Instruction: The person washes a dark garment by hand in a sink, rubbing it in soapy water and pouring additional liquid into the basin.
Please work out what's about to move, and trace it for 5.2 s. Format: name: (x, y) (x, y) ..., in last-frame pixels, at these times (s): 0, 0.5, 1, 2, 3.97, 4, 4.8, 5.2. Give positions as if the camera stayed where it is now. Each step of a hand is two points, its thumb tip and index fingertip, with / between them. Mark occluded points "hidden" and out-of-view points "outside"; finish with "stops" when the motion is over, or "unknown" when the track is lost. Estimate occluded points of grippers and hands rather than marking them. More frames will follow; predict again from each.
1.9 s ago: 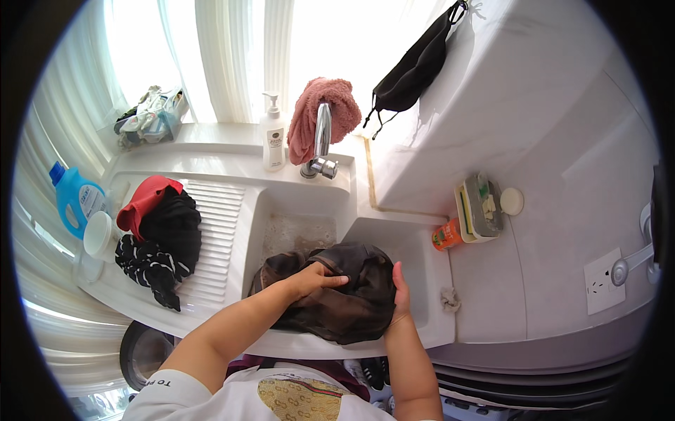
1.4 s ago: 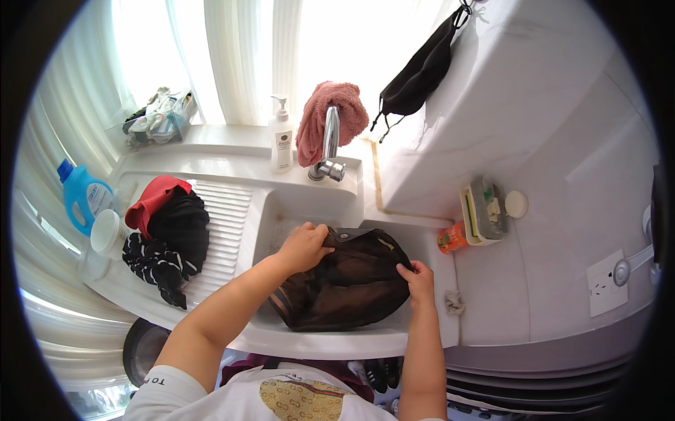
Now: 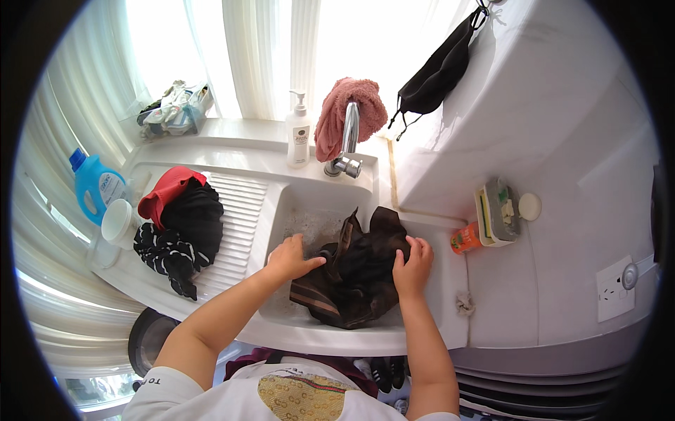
dark brown garment: (353, 272) (350, 263) (342, 267) (323, 279) (301, 259) (301, 260) (297, 252) (283, 259)
left hand: (319, 257)/(302, 240) (302, 238)/(320, 243) (301, 270)/(307, 254) (285, 257)/(304, 259) (266, 253)/(273, 235) (268, 253)/(274, 234) (240, 234)/(267, 228) (220, 244)/(237, 240)
right hand: (399, 246)/(405, 245) (327, 264)/(312, 267) (327, 279)/(332, 273) (340, 251)/(338, 248) (328, 258)/(332, 245) (326, 261)/(332, 247) (284, 268)/(283, 255) (330, 262)/(335, 259)

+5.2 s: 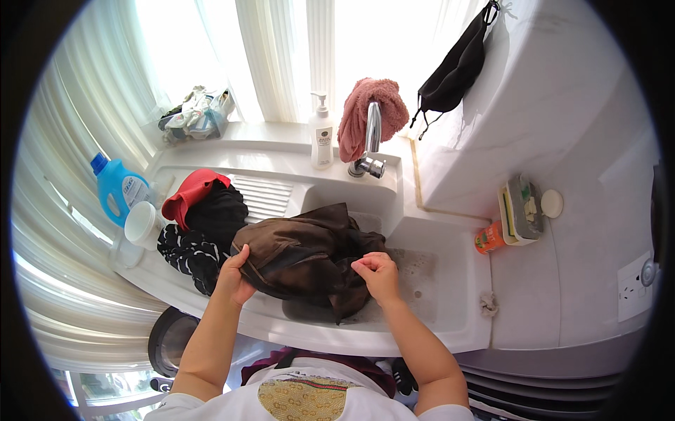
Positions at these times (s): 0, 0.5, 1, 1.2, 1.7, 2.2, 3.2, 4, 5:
dark brown garment: (308, 259) (310, 264) (303, 285) (327, 277) (353, 281) (349, 288) (349, 247) (363, 269) (357, 264)
left hand: (245, 244)/(262, 240) (258, 264)/(266, 252) (250, 287)/(255, 273) (251, 277)/(254, 247) (349, 302)/(347, 254) (339, 282)/(339, 250) (283, 213)/(290, 206) (321, 241)/(316, 233) (304, 226)/(305, 216)
right hand: (355, 262)/(360, 259) (334, 287)/(341, 289) (345, 278)/(347, 270) (404, 244)/(404, 238) (351, 294)/(357, 250) (344, 277)/(352, 250) (431, 243)/(433, 243) (396, 292)/(411, 289) (386, 300)/(386, 283)

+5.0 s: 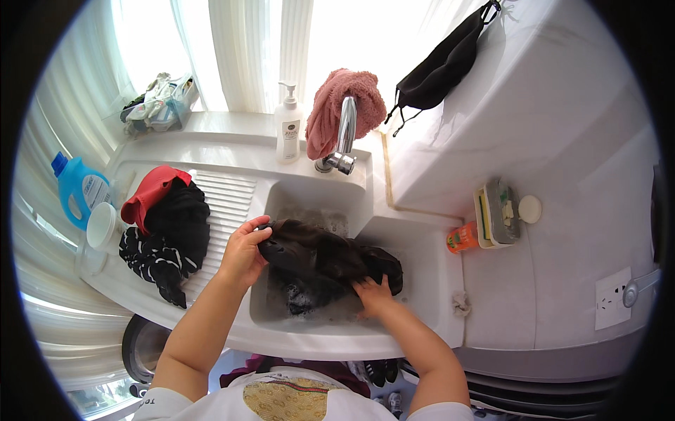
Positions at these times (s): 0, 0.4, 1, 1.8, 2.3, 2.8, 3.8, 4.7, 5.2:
dark brown garment: (325, 265) (323, 255) (320, 269) (315, 259) (319, 250) (312, 257) (326, 270) (331, 280) (370, 238)
left hand: (269, 229)/(269, 217) (257, 198)/(261, 181) (315, 306)/(313, 250) (309, 266)/(301, 255) (310, 204)/(320, 207) (270, 224)/(280, 226) (276, 266)/(265, 261) (311, 275)/(312, 259) (316, 193)/(317, 165)
right hand: (356, 299)/(355, 282) (430, 249)/(426, 237) (316, 291)/(327, 246) (325, 256)/(322, 244) (311, 290)/(340, 249) (343, 257)/(354, 254) (394, 256)/(396, 241) (342, 273)/(337, 260) (455, 234)/(457, 216)

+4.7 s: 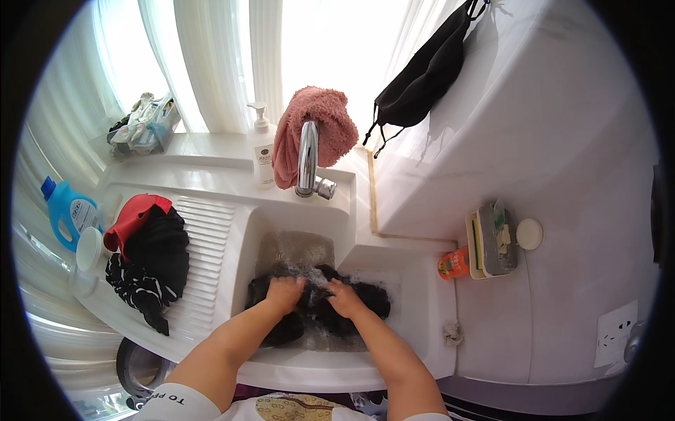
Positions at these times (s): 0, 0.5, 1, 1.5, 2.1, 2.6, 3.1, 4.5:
dark brown garment: (316, 305) (341, 276) (316, 279) (309, 299) (310, 299) (320, 287) (308, 308) (311, 307)
left hand: (296, 300)/(297, 283) (279, 229)/(279, 199) (259, 240)/(256, 214) (300, 327)/(301, 286) (287, 293)/(285, 274) (283, 298)/(274, 263) (287, 340)/(285, 314) (307, 321)/(280, 286)
right hand: (328, 298)/(322, 285) (440, 267)/(441, 247) (371, 288)/(379, 269) (310, 330)/(319, 291) (333, 309)/(335, 292) (367, 282)/(373, 260) (330, 302)/(337, 277) (307, 342)/(305, 302)

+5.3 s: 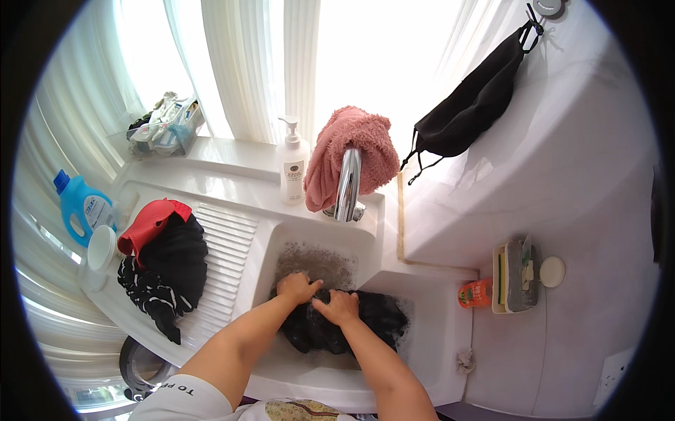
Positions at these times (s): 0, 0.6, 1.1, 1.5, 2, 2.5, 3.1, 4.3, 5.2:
dark brown garment: (343, 321) (341, 329) (352, 328) (337, 330) (348, 334) (337, 325) (312, 332) stops
left hand: (318, 284)/(307, 286) (316, 316)/(307, 296) (324, 292)/(318, 288) (324, 312)/(316, 309) (321, 316)/(317, 306) (305, 285)/(298, 291) (305, 312)/(293, 304) (320, 299)/(306, 302) (318, 285)/(309, 292)
right hand: (313, 304)/(331, 296) (311, 340)/(319, 301) (327, 300)/(332, 291) (333, 335)/(341, 300) (317, 340)/(324, 316) (369, 310)/(387, 292) (332, 339)/(328, 323) (329, 319)/(328, 292) (316, 305)/(325, 296)

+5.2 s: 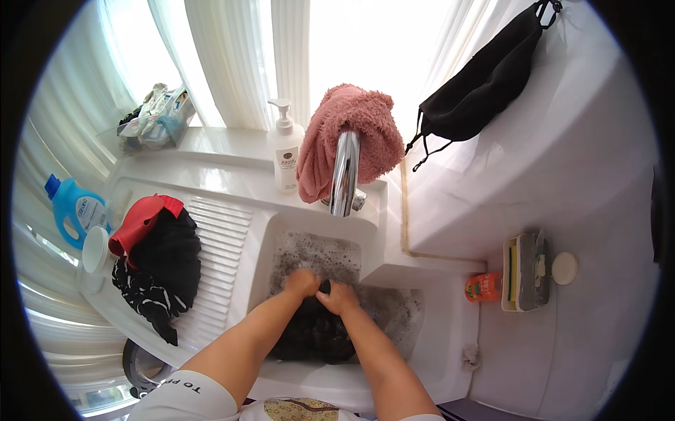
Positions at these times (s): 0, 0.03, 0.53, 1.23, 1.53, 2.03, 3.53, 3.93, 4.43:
dark brown garment: (314, 326) (317, 324) (320, 318) (316, 309) (323, 319) stops
white plastic tub: (96, 250) (96, 250) (96, 250) (96, 250) (96, 250) (96, 250) (272, 276) (330, 300) (305, 284)
left hand: (319, 276)/(309, 283) (319, 271)/(309, 279) (314, 343)/(305, 321) (320, 266)/(312, 274) (312, 278)/(310, 268) (272, 320)/(265, 300) (263, 289)/(245, 268) (317, 312)/(305, 291) (295, 285)/(279, 266)
right hand: (317, 297)/(326, 287) (319, 292)/(328, 284) (316, 367)/(316, 325) (316, 296)/(328, 274) (350, 304)/(355, 277) (271, 322)/(270, 304) (322, 300)/(329, 282) (315, 301)/(312, 292) (335, 304)/(324, 291)

